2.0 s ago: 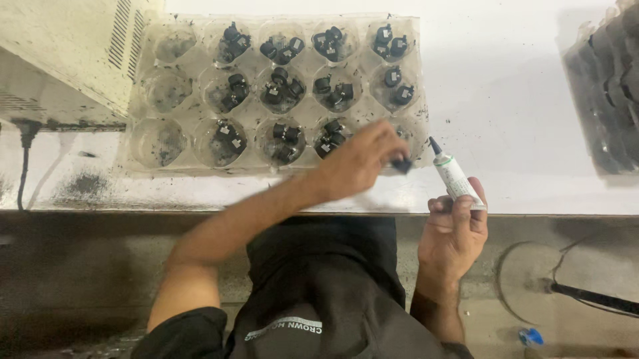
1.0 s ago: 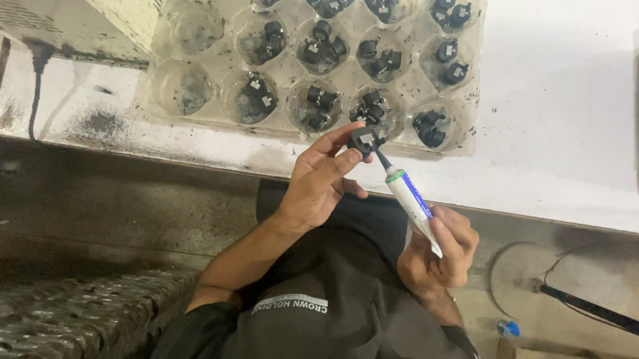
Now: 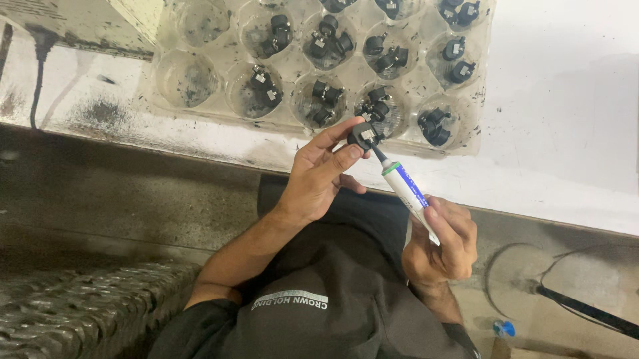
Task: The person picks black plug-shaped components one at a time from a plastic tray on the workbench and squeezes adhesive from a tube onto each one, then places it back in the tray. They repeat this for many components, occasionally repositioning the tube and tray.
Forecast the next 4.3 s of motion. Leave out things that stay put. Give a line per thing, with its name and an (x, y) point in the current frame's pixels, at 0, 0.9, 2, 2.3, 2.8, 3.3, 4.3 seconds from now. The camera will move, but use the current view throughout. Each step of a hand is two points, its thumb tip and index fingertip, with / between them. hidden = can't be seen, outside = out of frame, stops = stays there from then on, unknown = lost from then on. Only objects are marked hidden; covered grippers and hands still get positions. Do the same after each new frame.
white adhesive tube: (406, 190) (412, 190) (405, 187) (405, 189) (433, 179) (510, 187) (533, 164)
black plug-shaped component: (365, 136) (363, 147) (362, 150) (360, 152) (375, 118) (446, 66) (442, 68)
left hand: (353, 153)/(359, 120) (352, 152)/(356, 150) (352, 152)/(354, 153) (349, 153)/(354, 155) (369, 123)/(368, 118) (422, 73)/(438, 62) (451, 105)/(452, 98)
right hand: (414, 209)/(428, 209) (423, 213)/(433, 213) (413, 208)/(426, 208) (412, 210)/(426, 211) (438, 202)/(447, 197) (513, 217)/(527, 210) (545, 194)/(546, 170)

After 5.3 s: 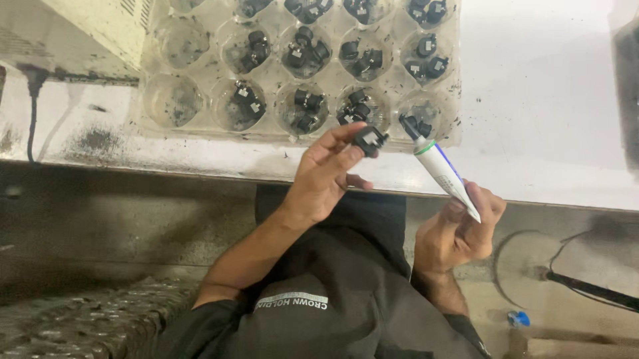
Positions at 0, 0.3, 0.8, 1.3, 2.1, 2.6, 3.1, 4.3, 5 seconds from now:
white adhesive tube: (441, 170) (404, 180) (397, 179) (396, 181) (402, 178) (398, 177) (400, 183) (512, 160) (493, 158)
black plug-shaped component: (369, 141) (353, 128) (349, 130) (347, 131) (354, 144) (351, 144) (352, 146) (434, 111) (438, 109)
black plug-shaped component: (410, 124) (410, 124) (410, 124) (410, 124) (410, 124) (410, 124) (410, 124) hidden (423, 127)
left hand: (355, 156)/(363, 128) (342, 146)/(348, 113) (341, 149)/(344, 114) (340, 149)/(344, 117) (343, 149)/(348, 146) (342, 147)/(347, 145) (339, 145)/(344, 155) (427, 118)/(419, 119) (432, 142)/(437, 123)
right hand: (458, 202)/(472, 185) (421, 201)/(432, 196) (414, 199)/(422, 195) (412, 202)/(422, 198) (417, 199)/(424, 194) (416, 200)/(422, 194) (416, 204)/(424, 199) (524, 191)/(532, 172) (498, 182)/(509, 161)

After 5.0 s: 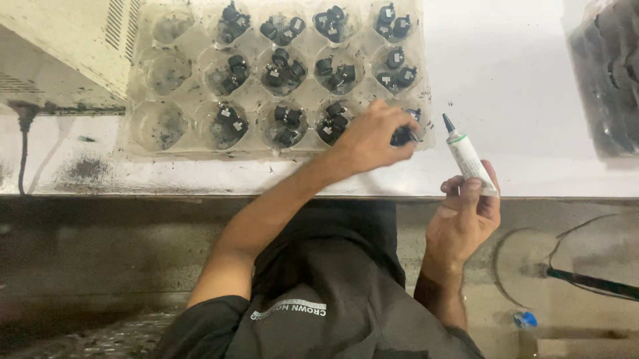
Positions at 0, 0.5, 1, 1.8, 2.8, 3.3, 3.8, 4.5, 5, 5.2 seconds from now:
white adhesive tube: (468, 160) (405, 175) (386, 192) (378, 189) (386, 189) (379, 185) (377, 186) (377, 193) (458, 180) (475, 178)
black plug-shaped component: (401, 136) (385, 214) (329, 140) (331, 143) (331, 152) (334, 156) (332, 156) (331, 158) (366, 138) hidden
left hand: (410, 149)/(413, 131) (398, 232)/(408, 207) (321, 157)/(322, 127) (326, 161)/(326, 130) (323, 157)/(326, 154) (324, 159)/(330, 159) (322, 159)/(327, 158) (317, 158)/(325, 165) (370, 149)/(366, 133) (392, 126)/(389, 118)
right hand: (475, 182)/(484, 162) (418, 199)/(428, 178) (398, 209)/(411, 195) (390, 203)/(400, 195) (400, 205)/(406, 200) (390, 201)/(399, 195) (389, 202)/(397, 194) (391, 209)/(397, 201) (467, 201)/(480, 188) (486, 202)/(498, 188)

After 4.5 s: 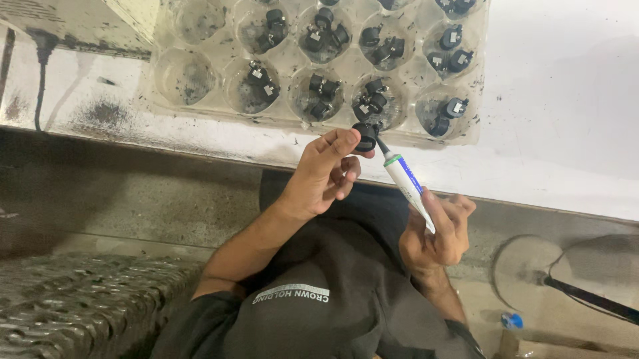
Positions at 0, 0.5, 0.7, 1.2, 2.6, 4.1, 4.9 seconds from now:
white adhesive tube: (405, 182) (495, 180) (515, 182) (526, 184) (433, 156) (404, 186) (404, 187)
black plug-shaped component: (364, 138) (403, 121) hidden hidden (429, 101) stops
black plug-shaped component: (439, 125) (439, 125) (439, 125) (439, 125) (415, 205) (362, 134) (362, 135)
left hand: (349, 135)/(355, 144) (404, 133)/(403, 115) (430, 111)/(429, 102) (422, 118)/(423, 113) (406, 218)/(420, 193) (352, 151)/(357, 120) (352, 152)/(356, 121)
right hand: (417, 200)/(427, 193) (500, 204)/(518, 193) (522, 208)/(538, 196) (532, 206)/(547, 195) (443, 185)/(457, 167) (414, 202)/(429, 196) (413, 204)/(428, 198)

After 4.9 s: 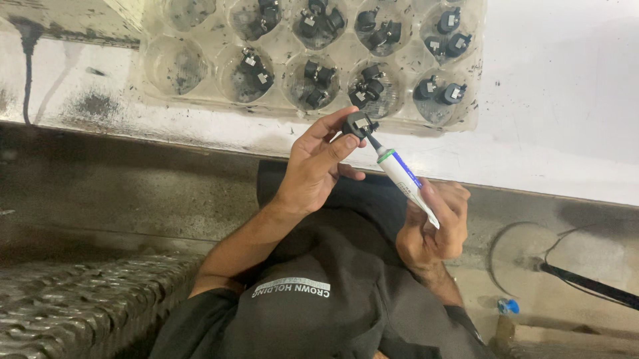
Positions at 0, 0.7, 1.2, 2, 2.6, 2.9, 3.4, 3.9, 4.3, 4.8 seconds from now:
white adhesive tube: (401, 177) (398, 176) (395, 177) (402, 175) (399, 173) (397, 174) (400, 176) (493, 170) (519, 171) (439, 154)
black plug-shaped component: (358, 125) (355, 125) (354, 125) (357, 136) (358, 138) (357, 139) (358, 138) (409, 106) (438, 115) (441, 110)
left hand: (349, 142)/(353, 110) (347, 141)/(350, 110) (343, 140)/(348, 114) (346, 141)/(345, 137) (348, 144)/(346, 140) (347, 143)/(346, 140) (343, 138)/(350, 144) (406, 119)/(409, 95) (421, 123)/(427, 119) (317, 158)/(321, 137)
right hand: (411, 194)/(426, 187) (410, 193)/(423, 190) (407, 197)/(419, 192) (413, 195)/(425, 193) (413, 197)/(421, 192) (413, 197)/(421, 191) (413, 198)/(423, 192) (487, 200)/(507, 195) (515, 202)/(535, 190) (458, 168)/(453, 151)

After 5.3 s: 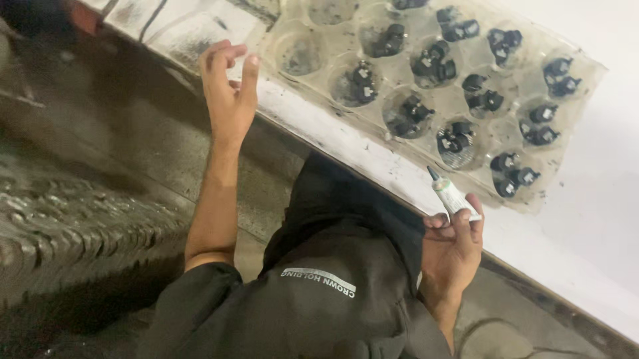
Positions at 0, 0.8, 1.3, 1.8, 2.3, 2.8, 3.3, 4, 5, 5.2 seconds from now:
white adhesive tube: (453, 199) (434, 195) (435, 197) (440, 199) (443, 211) (424, 201) (425, 203) (407, 189) (221, 29) (232, 30)
small clear tube cap: (221, 23) (230, 27) (230, 66) (326, 92) (394, 155) (397, 171) (397, 178) (385, 172) outside (230, 11)
left hand: (254, 61)/(246, 52) (223, 23)/(233, 15) (250, 51)/(244, 43) (322, 94)/(320, 86) (384, 153)/(387, 150) (390, 167)/(396, 163) (392, 175)/(404, 172) (410, 207)/(413, 180) (234, 26)/(215, 14) (239, 29)/(214, 16)
right hand: (464, 214)/(471, 196) (450, 209)/(453, 194) (451, 210)/(452, 195) (458, 214)/(460, 199) (455, 234)/(467, 218) (436, 221)/(444, 207) (433, 219)/(436, 203) (423, 207)/(417, 192) (477, 161)/(471, 148) (522, 169)/(522, 156)

